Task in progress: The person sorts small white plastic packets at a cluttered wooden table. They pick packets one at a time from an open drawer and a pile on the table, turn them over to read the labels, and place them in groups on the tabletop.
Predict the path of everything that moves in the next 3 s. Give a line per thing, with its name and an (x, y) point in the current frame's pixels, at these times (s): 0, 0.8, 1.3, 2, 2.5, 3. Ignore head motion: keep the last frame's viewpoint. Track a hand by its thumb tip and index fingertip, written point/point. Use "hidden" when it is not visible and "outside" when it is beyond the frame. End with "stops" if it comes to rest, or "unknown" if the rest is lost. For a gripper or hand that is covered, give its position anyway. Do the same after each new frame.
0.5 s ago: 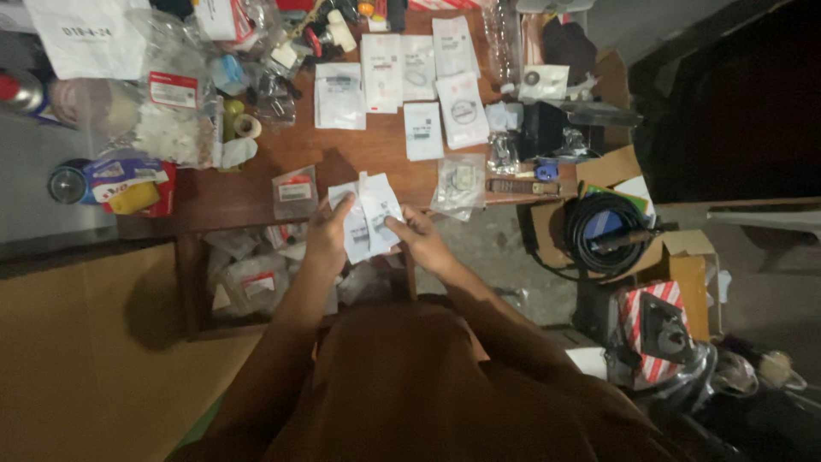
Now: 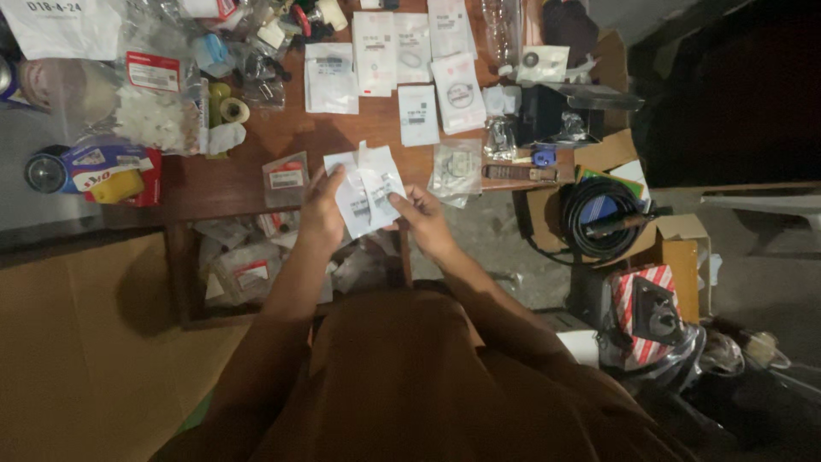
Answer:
bunch of white plastic packets: (364, 190) (367, 181) (364, 183) (366, 194) (377, 153) (377, 149)
small clear plastic packet: hidden hidden hidden (382, 251) (382, 255) (464, 202)
left hand: (342, 180)/(350, 169) (335, 160)/(343, 155) (337, 173)/(348, 164) (355, 196)/(367, 187) (374, 154)/(363, 137) (382, 190)/(371, 157)
right hand: (396, 198)/(393, 201) (405, 193)/(398, 192) (400, 202)/(398, 199) (378, 265)/(380, 260) (396, 268)/(397, 263) (462, 206)/(463, 210)

